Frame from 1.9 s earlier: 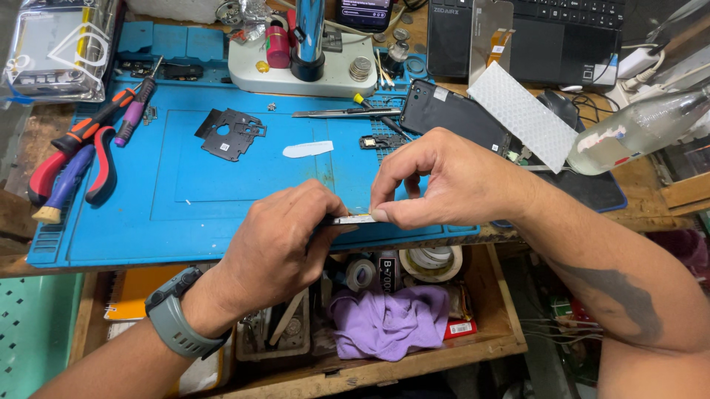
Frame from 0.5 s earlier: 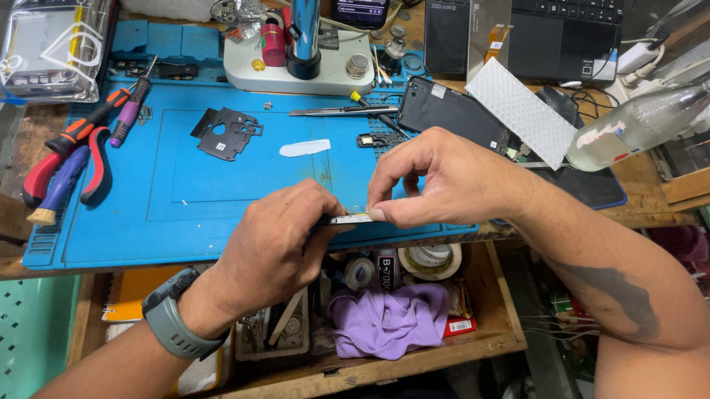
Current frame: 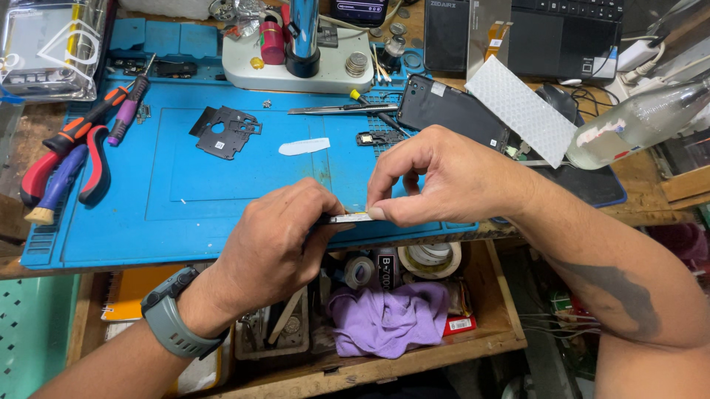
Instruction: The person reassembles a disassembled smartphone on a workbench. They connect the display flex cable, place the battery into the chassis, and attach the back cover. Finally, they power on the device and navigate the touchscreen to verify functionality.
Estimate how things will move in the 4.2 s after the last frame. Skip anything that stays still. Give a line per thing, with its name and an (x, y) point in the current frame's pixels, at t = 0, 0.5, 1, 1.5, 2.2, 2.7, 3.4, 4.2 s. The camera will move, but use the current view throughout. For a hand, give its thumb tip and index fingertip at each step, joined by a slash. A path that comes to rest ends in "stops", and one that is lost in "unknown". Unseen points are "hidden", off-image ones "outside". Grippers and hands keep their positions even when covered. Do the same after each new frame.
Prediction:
black realme smartphone: (349, 218) (350, 218) (350, 218) (365, 188) (379, 107) (316, 143) (278, 152) (259, 143)
left hand: (330, 229)/(333, 215) (330, 229)/(332, 214) (329, 228)/(331, 214) (348, 191)/(336, 174) (307, 48)/(387, 71) (261, 130)/(352, 151) (216, 140)/(316, 154) (189, 125)/(293, 134)
right hand: (380, 215)/(375, 215) (378, 214)/(374, 214) (380, 214)/(374, 215) (377, 204)/(365, 183) (395, 125)/(391, 107) (331, 162)/(431, 42) (298, 246)/(278, 205) (295, 353)/(309, 310)

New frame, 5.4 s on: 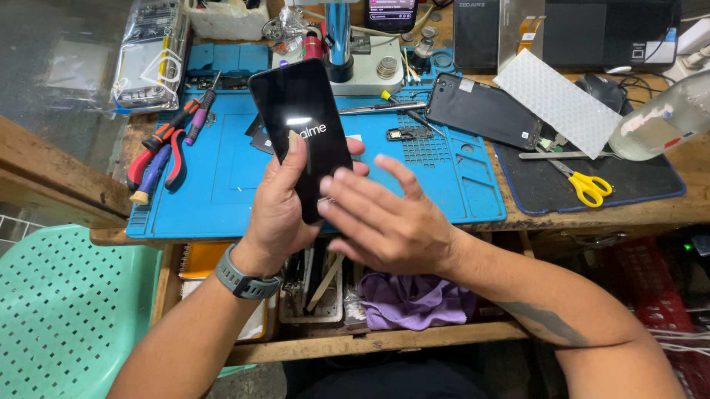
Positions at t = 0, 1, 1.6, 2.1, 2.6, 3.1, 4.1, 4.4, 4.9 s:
black realme smartphone: (304, 140) (301, 144) (298, 145) (308, 152) stops
left hand: (288, 134)/(336, 136) (271, 133)/(339, 144) (241, 132)/(337, 145) (255, 133)/(341, 137) (258, 135)/(341, 144) (259, 136)/(343, 147) (254, 137)/(337, 144) stops
right hand: (333, 242)/(326, 204) (326, 296)/(348, 277) (319, 308)/(336, 280) (404, 10)/outside (432, 7)/outside (414, 25)/outside (421, 14)/outside stops

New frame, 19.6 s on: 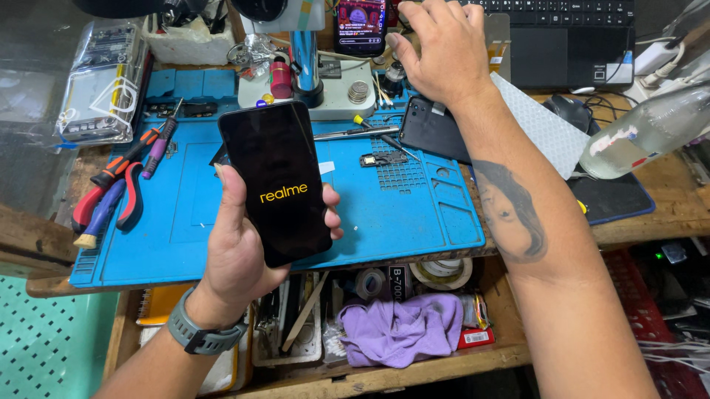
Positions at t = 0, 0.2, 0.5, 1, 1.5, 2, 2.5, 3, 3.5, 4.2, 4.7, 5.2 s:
right hand: (396, 41)/(404, 11) (396, 40)/(403, 10) (395, 40)/(404, 11) (395, 39)/(403, 10) (395, 39)/(405, 12) (393, 33)/outside (399, 40)/(381, 12) (386, 52)/(380, 25) (393, 48)/(391, 10) (378, 54)/(384, 16) (379, 50)/(388, 12) (382, 50)/(390, 11)

